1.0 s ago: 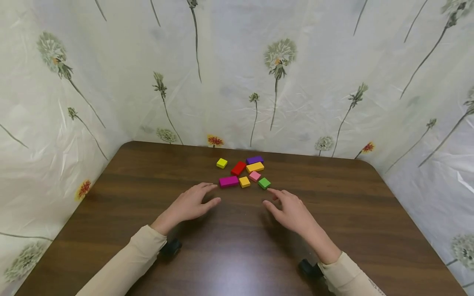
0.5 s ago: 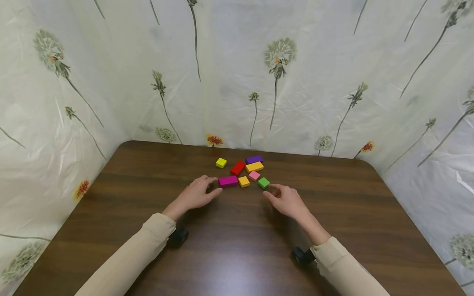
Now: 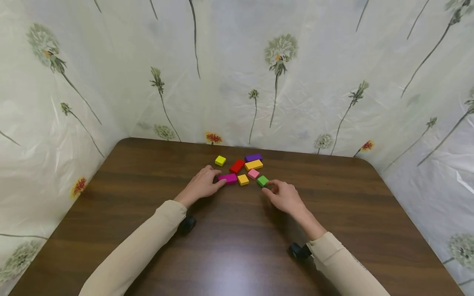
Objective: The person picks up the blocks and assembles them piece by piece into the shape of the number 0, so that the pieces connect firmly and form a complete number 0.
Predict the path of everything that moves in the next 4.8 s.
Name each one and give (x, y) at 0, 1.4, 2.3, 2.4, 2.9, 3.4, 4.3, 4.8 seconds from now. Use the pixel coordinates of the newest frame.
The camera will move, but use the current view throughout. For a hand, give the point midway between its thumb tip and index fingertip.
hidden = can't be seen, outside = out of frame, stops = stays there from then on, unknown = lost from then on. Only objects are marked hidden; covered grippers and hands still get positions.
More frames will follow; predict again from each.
long magenta block: (227, 178) (227, 183) (229, 202) (228, 203) (226, 214) (231, 228) (236, 240) (236, 240)
left hand: (234, 176) (233, 178) (235, 196) (234, 197) (233, 208) (237, 222) (243, 233) (243, 234)

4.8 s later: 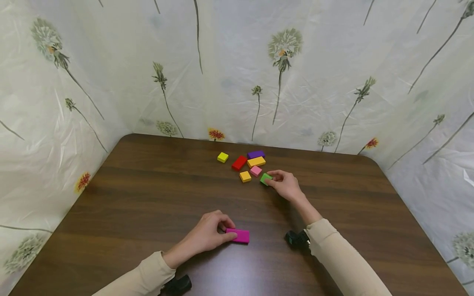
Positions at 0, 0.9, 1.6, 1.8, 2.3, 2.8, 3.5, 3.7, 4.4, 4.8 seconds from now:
green square block: (266, 178) (270, 180) (270, 184) (270, 185) (269, 190) (267, 194) (265, 200) (265, 201) (262, 212) (260, 216)
right hand: (275, 176) (277, 174) (278, 180) (279, 182) (278, 186) (276, 191) (274, 197) (274, 198) (270, 207) (269, 212)

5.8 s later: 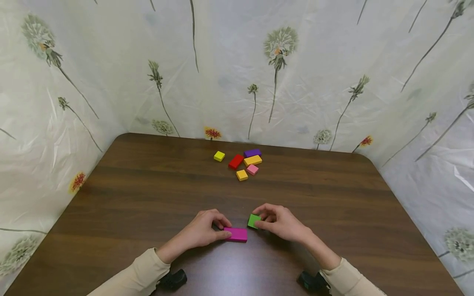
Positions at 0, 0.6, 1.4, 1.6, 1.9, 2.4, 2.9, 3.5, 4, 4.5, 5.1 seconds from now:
left hand: (240, 228) (241, 229) (240, 229) (240, 229) (240, 229) (240, 229) (240, 228) (236, 208) (232, 188) (230, 173) (227, 159)
right hand: (263, 217) (262, 218) (262, 222) (263, 223) (262, 220) (253, 240) (253, 248) unknown

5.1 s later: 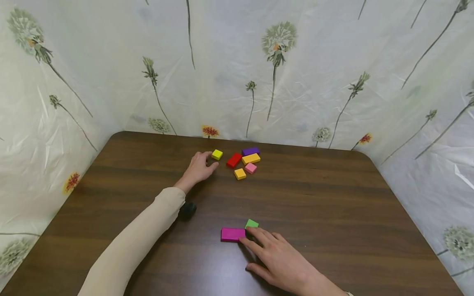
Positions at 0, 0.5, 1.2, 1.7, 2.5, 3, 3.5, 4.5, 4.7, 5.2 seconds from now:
bright yellow square block: (217, 155) (217, 155) (217, 154) (217, 155) (216, 157) (217, 158) (216, 158) (218, 165) (218, 169) (219, 181)
left hand: (225, 157) (225, 153) (228, 151) (229, 152) (227, 156) (227, 156) (226, 156) (228, 163) (228, 167) (227, 179)

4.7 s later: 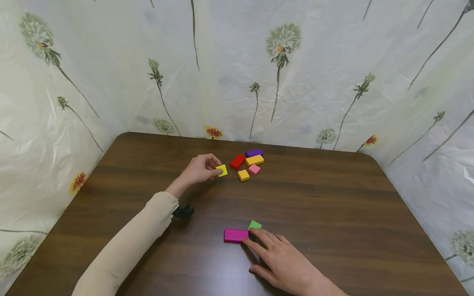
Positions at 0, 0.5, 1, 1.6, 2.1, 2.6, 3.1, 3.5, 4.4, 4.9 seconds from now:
bright yellow square block: (221, 170) (222, 182) (222, 190) (221, 195) (220, 204) (221, 212) (221, 215) (222, 219) (220, 224) (220, 225)
left hand: (231, 168) (230, 180) (231, 187) (230, 192) (229, 200) (230, 208) (231, 211) (232, 215) (229, 219) (227, 224)

